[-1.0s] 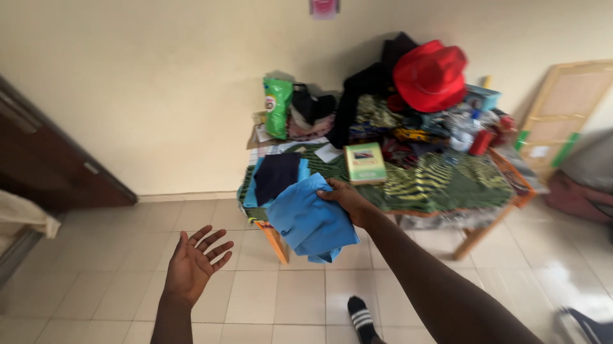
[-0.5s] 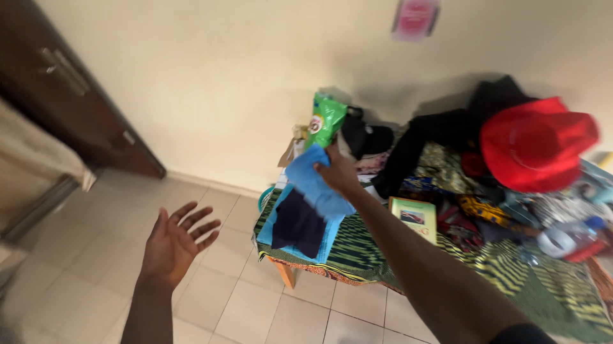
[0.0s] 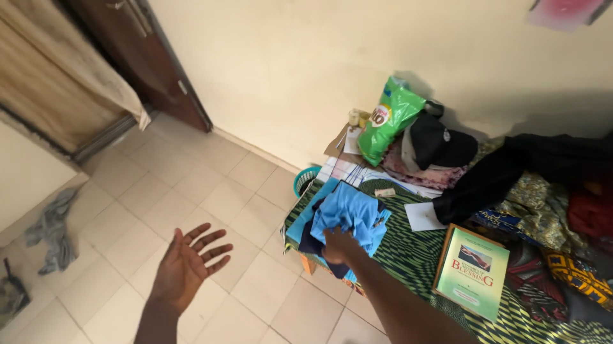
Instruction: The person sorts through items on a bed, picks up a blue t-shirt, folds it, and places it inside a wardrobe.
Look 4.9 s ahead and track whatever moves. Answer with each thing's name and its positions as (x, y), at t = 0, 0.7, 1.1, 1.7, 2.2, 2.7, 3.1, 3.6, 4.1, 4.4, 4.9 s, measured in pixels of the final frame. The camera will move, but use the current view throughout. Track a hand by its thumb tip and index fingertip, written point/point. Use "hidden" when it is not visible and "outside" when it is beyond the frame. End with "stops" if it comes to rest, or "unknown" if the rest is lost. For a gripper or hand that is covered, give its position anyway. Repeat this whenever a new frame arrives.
left hand: (175, 225)/(210, 223) outside/(95, 311) outside unknown
right hand: (325, 250)/(325, 231) (256, 237)/(256, 233) outside outside unknown

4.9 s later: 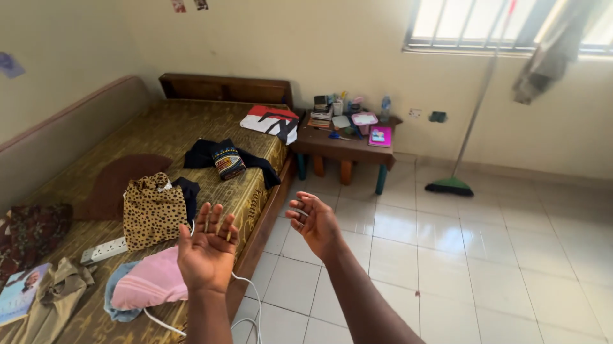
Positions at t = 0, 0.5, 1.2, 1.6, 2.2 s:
left hand: (181, 223)/(207, 206) (185, 199)/(204, 187) (159, 133)/(176, 126) (145, 129)/(160, 124) (154, 109)/(168, 108)
right hand: (307, 198)/(301, 195) (283, 173)/(278, 172) (253, 129)/(249, 131) (239, 127)/(237, 130) (236, 154)/(239, 155)

